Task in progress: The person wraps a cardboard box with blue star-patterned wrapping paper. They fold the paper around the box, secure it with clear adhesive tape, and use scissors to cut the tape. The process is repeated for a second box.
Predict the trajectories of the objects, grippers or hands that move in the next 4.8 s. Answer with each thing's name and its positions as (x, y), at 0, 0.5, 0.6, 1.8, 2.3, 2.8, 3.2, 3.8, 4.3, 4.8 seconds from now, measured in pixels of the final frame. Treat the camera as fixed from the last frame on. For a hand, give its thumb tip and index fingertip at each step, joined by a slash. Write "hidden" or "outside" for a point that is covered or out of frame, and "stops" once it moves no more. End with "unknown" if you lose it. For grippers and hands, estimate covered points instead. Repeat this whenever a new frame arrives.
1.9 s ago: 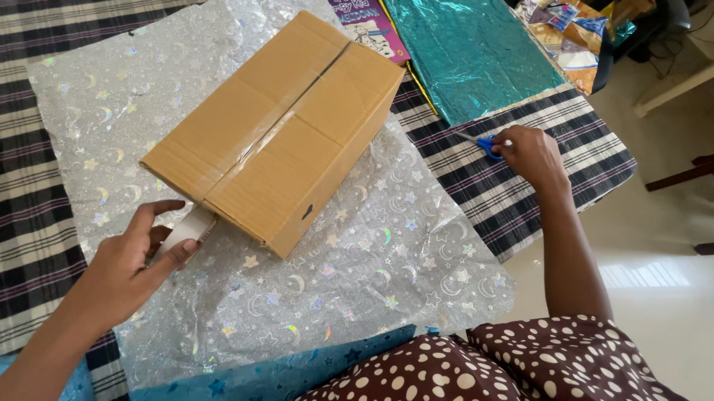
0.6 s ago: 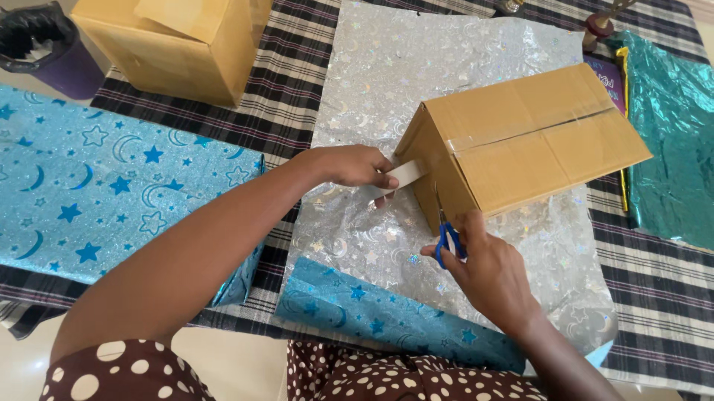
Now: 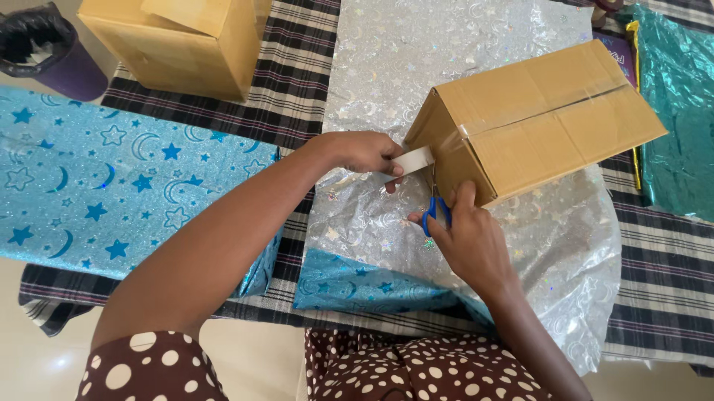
taped closed cardboard box: (533, 125) (533, 125) (533, 125) (533, 125) (533, 125) (542, 135) (561, 144) (556, 141) (547, 145) (551, 146)
blue-handled scissors: (434, 204) (427, 198) (426, 197) (428, 192) (431, 259) (558, 272) (664, 294) (654, 291) (668, 286) (680, 283)
roll of clear tape: (412, 163) (406, 163) (406, 162) (408, 165) (384, 182) (520, 275) (633, 286) (631, 277) (644, 273) (648, 273)
left hand: (401, 172)/(397, 181) (397, 171)/(395, 178) (396, 170)/(396, 177) (394, 172)/(394, 177) (375, 188)/(375, 192) (499, 183)/(477, 115) (539, 204)/(518, 113) (521, 215)/(503, 148) (508, 226)/(463, 162) (484, 218)/(449, 162)
right hand: (417, 214)/(458, 202) (412, 207)/(452, 193) (414, 208)/(452, 194) (423, 202)/(449, 184) (411, 267)/(425, 238) (517, 258)/(542, 259) (625, 273)/(647, 289) (626, 271)/(646, 285) (639, 267)/(664, 279) (647, 268)/(670, 280)

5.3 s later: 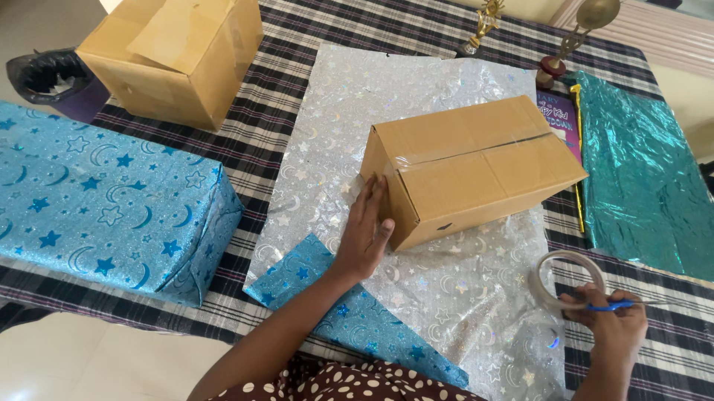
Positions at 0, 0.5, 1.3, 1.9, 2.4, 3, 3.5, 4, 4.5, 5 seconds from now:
taped closed cardboard box: (469, 167) (476, 166) (484, 164) (455, 219) stops
blue-handled scissors: (623, 304) (651, 294) (668, 298) (638, 305) (632, 309) stops
roll of clear tape: (568, 282) (599, 277) stops
blue star wrapping paper sheet with silver back: (411, 254) (411, 254) (411, 254) (411, 254) (411, 254) (440, 107) (450, 102) (462, 95) (457, 96) (433, 173)
left hand: (391, 220)/(381, 177) (388, 195)/(367, 157) (421, 206)/(437, 185) (383, 172)/(383, 153) (325, 88)/(311, 72) (342, 67)/(329, 66) (347, 46)/(341, 41) (361, 13)/(355, 9) (295, 48)/(294, 29) (250, 110)/(263, 107)
right hand: (593, 288)/(610, 296) (623, 290)/(663, 303) (640, 298)/(673, 327) (649, 307)/(657, 304) (554, 170)/(563, 163) (532, 112)/(535, 117) (562, 94)/(554, 92) (584, 72)/(586, 65) (642, 138)/(648, 132) (620, 230)/(611, 205)

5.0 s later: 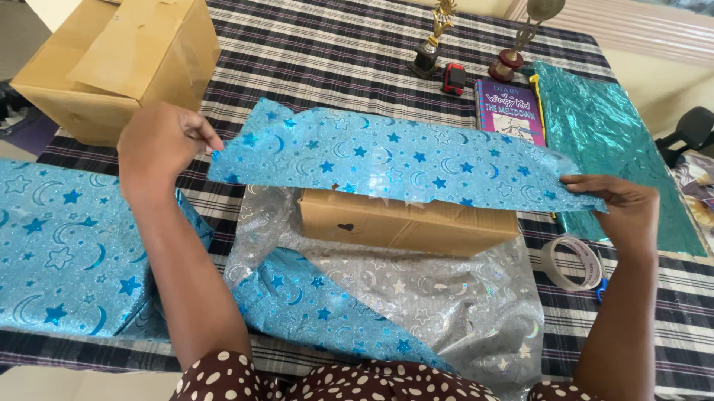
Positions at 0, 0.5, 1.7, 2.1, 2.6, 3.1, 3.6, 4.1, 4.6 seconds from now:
left hand: (202, 137)/(215, 132) (391, 231)/(398, 174) (397, 221)/(411, 197) (400, 228)/(415, 212) (408, 227)/(421, 201) (406, 226)/(411, 214) (414, 231)/(430, 212) (411, 228)/(418, 211) (408, 226)/(418, 208)
right hand: (587, 211)/(574, 188) (568, 216)/(557, 197) (433, 226)/(431, 218) (431, 231)/(432, 229) (433, 225)/(445, 221) (440, 240)/(446, 243) (433, 255)/(442, 251) (430, 246)/(449, 251) (426, 235)/(441, 244)

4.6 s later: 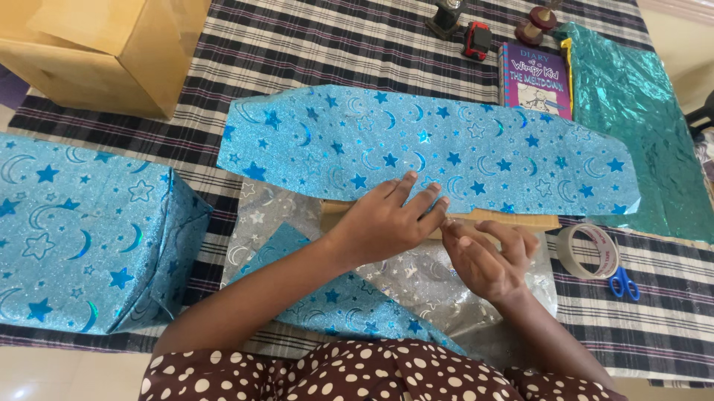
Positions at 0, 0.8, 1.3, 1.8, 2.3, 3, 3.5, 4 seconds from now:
left hand: (427, 216)/(440, 197) (420, 228)/(435, 202) (440, 212)/(438, 203) (438, 212)/(436, 200) (440, 212)/(438, 201) (432, 215)/(446, 193) (414, 225)/(426, 211) (394, 326)/(393, 278)
right hand: (446, 226)/(468, 241) (439, 227)/(471, 248) (466, 213)/(488, 213) (454, 211)/(465, 202) (452, 222)/(469, 200) (456, 227)/(466, 201) (455, 230)/(472, 207) (451, 270)/(460, 246)

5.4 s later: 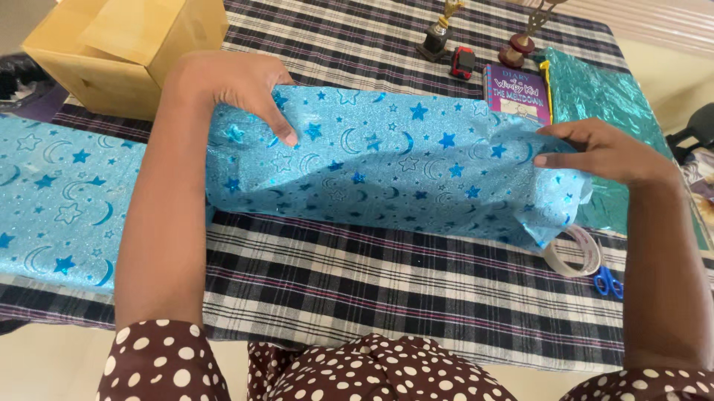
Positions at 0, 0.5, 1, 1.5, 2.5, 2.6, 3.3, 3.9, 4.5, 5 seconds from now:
roll of clear tape: (572, 252) (572, 252) (572, 252) (572, 252) (675, 229) (654, 207) (496, 157) (498, 152) (512, 168) (519, 160)
blue star wrapping paper sheet with silver back: (396, 162) (398, 157) (388, 160) (393, 152) (392, 152) (403, 151) (406, 144) stops
left hand: (282, 142)/(279, 119) (241, 75)/(222, 68) (483, 268)/(496, 167) (487, 219)/(478, 154) (472, 184)/(483, 134) (483, 174)/(480, 109) (485, 165)/(485, 132) (484, 141)/(481, 131) (488, 164)/(479, 161) (488, 162)/(481, 167)
right hand: (539, 166)/(529, 148) (520, 155)/(517, 147) (508, 163)/(506, 138) (594, 176)/(601, 175) (651, 260)/(665, 268) (631, 245)/(647, 244) (504, 142)/(499, 150) (531, 168)/(515, 150) (551, 188)/(539, 166) (569, 141)/(533, 155)

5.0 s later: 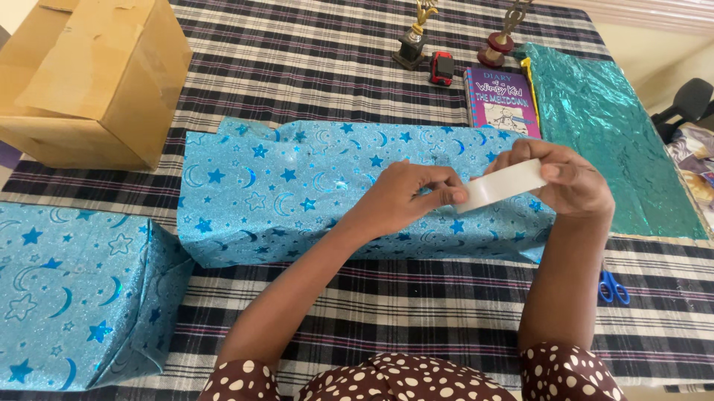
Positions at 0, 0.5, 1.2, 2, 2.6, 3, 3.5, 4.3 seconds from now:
roll of clear tape: (500, 186) (497, 185) (469, 185) (465, 185) (466, 182) (464, 178) (488, 133) (435, 164)
left hand: (467, 198)/(461, 198) (472, 198)/(454, 197) (446, 196)/(453, 196) (447, 199)/(455, 188) (452, 187)/(455, 186) (446, 158)/(432, 129) (466, 253)/(441, 178) (405, 159)/(407, 131)
right hand: (549, 166)/(513, 180) (529, 170)/(509, 185) (482, 178)/(467, 170) (488, 170)/(477, 182) (488, 165)/(472, 176) (498, 183)/(475, 187) (530, 143)/(505, 125) (476, 178)/(429, 163)

